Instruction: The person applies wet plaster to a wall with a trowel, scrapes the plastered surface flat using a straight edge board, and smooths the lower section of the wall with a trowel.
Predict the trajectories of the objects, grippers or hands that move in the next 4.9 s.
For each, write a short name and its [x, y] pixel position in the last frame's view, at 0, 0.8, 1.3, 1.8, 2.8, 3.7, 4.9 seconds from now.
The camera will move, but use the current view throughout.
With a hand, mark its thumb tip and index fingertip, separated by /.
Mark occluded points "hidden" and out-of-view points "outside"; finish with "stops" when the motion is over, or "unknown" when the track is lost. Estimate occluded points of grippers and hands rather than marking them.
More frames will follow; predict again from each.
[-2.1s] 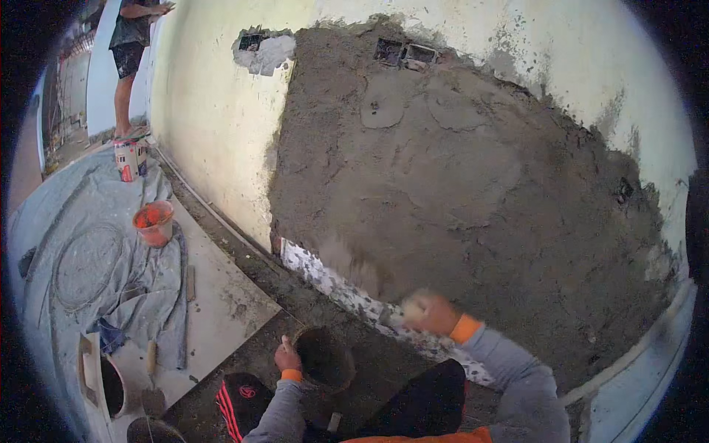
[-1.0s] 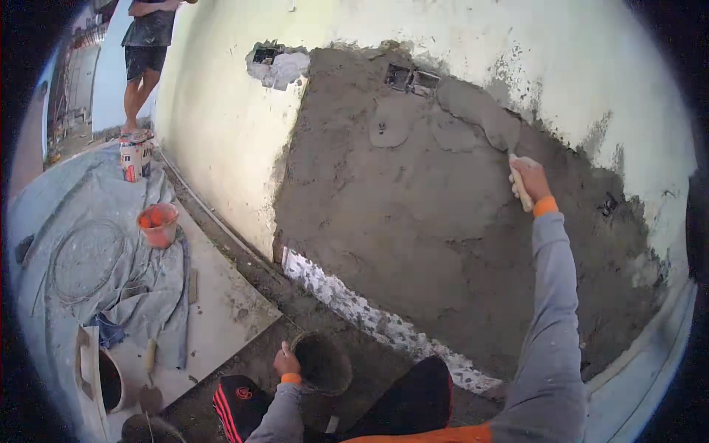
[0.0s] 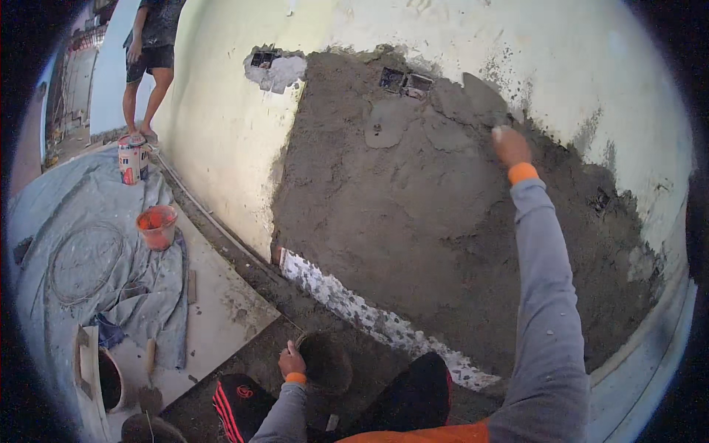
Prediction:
pointed trowel with wooden handle: [492, 114] [525, 165] [451, 123] [478, 99] [517, 134] [545, 232] hidden
left hand: [290, 339]/[294, 350] [289, 337]/[292, 349] [291, 339]/[292, 348] [287, 339]/[290, 350] [285, 339]/[291, 351] [305, 343]/[305, 354] [313, 351]/[308, 355]
right hand: [493, 128]/[498, 132] [531, 182]/[530, 185] [459, 135]/[467, 136] [492, 107]/[502, 108] [526, 158]/[525, 151] [546, 264]/[555, 257] [358, 380]/[362, 374]

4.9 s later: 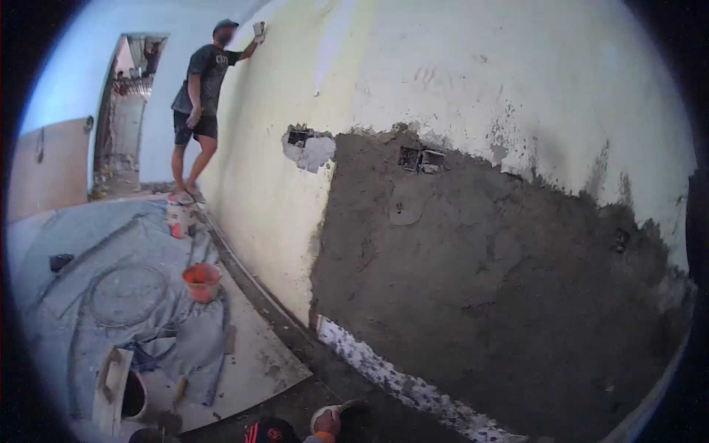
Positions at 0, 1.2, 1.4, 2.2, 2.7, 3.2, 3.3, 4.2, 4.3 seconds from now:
pointed trowel with wooden handle: hidden [353, 439] hidden hidden hidden hidden hidden [365, 427] [362, 430]
small mortar bucket: [338, 419] [353, 427] [353, 429] [346, 426] stops
left hand: [336, 407]/[332, 411] [334, 406]/[331, 407] [334, 408]/[331, 408] [336, 409]/[334, 412] [330, 409]/[331, 412] [327, 406]/[329, 409] [325, 406]/[327, 410] stops
right hand: [378, 437]/[384, 433] outside outside outside/[353, 442] outside/[354, 438] [351, 442]/[350, 437] [350, 442]/[350, 436] [394, 428]/[396, 426] [391, 436]/[392, 434]

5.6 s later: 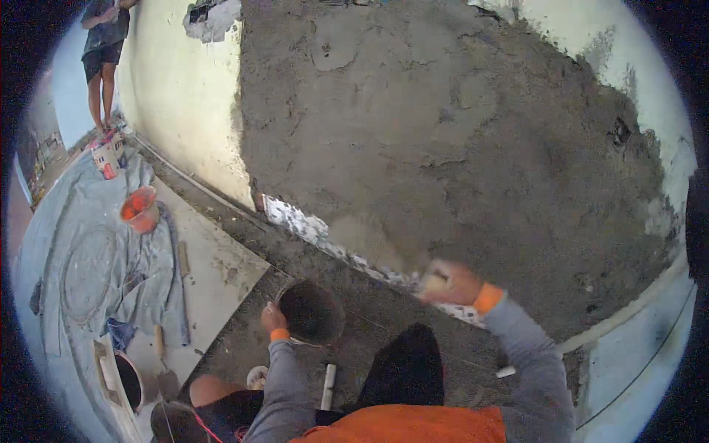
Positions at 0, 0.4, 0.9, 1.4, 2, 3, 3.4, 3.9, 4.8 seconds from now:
pointed trowel with wooden handle: [382, 257] [484, 138] [503, 95] [532, 128] [516, 70] [551, 94] [482, 61] [499, 86] [334, 321]
left hand: [273, 300]/[275, 305] [278, 295]/[280, 301] [281, 291]/[280, 297] [279, 292]/[277, 296] [284, 288]/[284, 294] [281, 289]/[281, 296] [283, 290]/[285, 298] [285, 290]/[285, 297] [293, 295]/[293, 300]
right hand: [427, 292]/[432, 278] [494, 163]/[500, 164] [519, 105]/[528, 104] [542, 156]/[544, 146] [524, 87]/[539, 85] [558, 116]/[570, 113] [511, 68]/[526, 74] [515, 114]/[521, 115] [352, 331]/[353, 326]

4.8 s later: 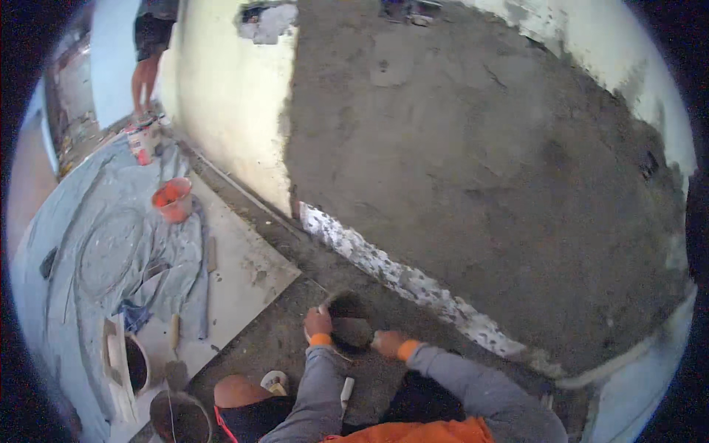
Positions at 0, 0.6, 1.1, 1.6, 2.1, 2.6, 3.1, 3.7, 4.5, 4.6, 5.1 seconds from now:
pointed trowel with wooden handle: [360, 334] [369, 329] [357, 350] [360, 344] [429, 288] [587, 108] [602, 136] [570, 82] [605, 121] [611, 113] [571, 120]
left hand: [323, 305]/[321, 309] [341, 305]/[339, 309] [324, 306]/[325, 309] [316, 307]/[314, 311] [318, 304]/[315, 308] [318, 304]/[315, 307] [329, 299]/[322, 304] [328, 296]/[325, 303] [326, 296]/[323, 302] stops
right hand: [376, 346]/[378, 342] [383, 331]/[385, 330] [369, 354]/[368, 347] [384, 358]/[383, 349] [483, 300]/[483, 287] [605, 118]/[605, 127] [606, 169]/[613, 170] [591, 111]/[599, 109] [617, 137]/[626, 140] [630, 129]/[638, 135] [601, 142]/[610, 137]

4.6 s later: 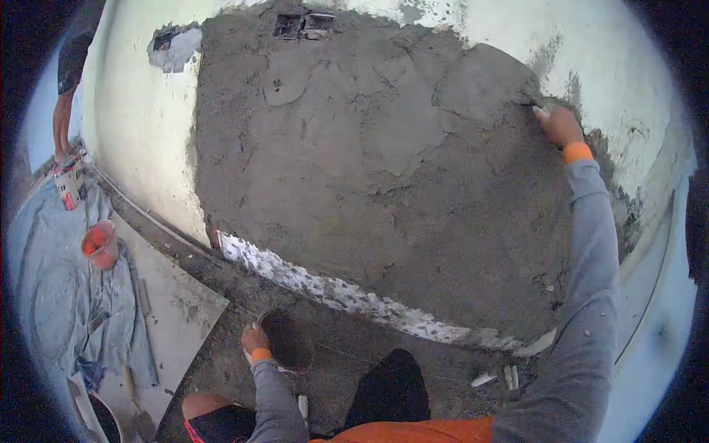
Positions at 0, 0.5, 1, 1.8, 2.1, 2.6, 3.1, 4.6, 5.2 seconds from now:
pointed trowel with wooden handle: [516, 95] [470, 109] [528, 119] [476, 123] [440, 64] [431, 86] [437, 62] [474, 141] [512, 168]
right hand: [538, 106]/[548, 111] [504, 125]/[514, 119] [544, 134]/[557, 133] [499, 133]/[506, 127] [451, 76]/[462, 71] [451, 88]/[464, 81] [455, 71]/[463, 66] [481, 149]/[491, 145] [522, 177]/[531, 174]

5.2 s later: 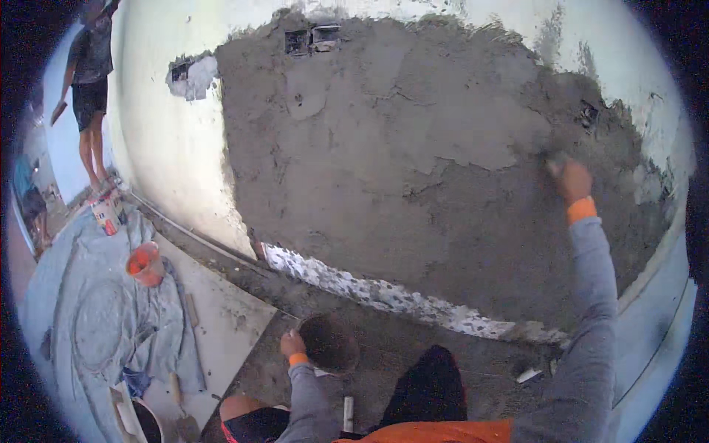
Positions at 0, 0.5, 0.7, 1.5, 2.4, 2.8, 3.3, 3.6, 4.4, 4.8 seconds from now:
pointed trowel with wooden handle: [541, 153] [398, 300] [362, 343] [341, 360] [353, 366] [354, 355] [353, 364] [338, 378] [350, 362] [395, 326]
small mortar bucket: [327, 344] [325, 347] [327, 351] [334, 354] [334, 358] [333, 358] [329, 362] [329, 361] [319, 353] [326, 348]
left hand: [292, 326]/[292, 332] [293, 330]/[291, 336] [297, 334]/[296, 340] [314, 332]/[312, 336] [311, 336]/[307, 344] [314, 340]/[311, 348] [307, 347]/[305, 354] [305, 346]/[304, 353] [290, 346]/[289, 348] [292, 333]/[291, 338]
right hand: [551, 162]/[560, 156] [428, 322]/[432, 313] [379, 355]/[384, 350] [355, 370]/[350, 363] [365, 378]/[362, 370] [362, 363]/[365, 361] [367, 366]/[365, 361] [359, 387]/[356, 378] [378, 372]/[375, 365] [444, 323]/[442, 315]

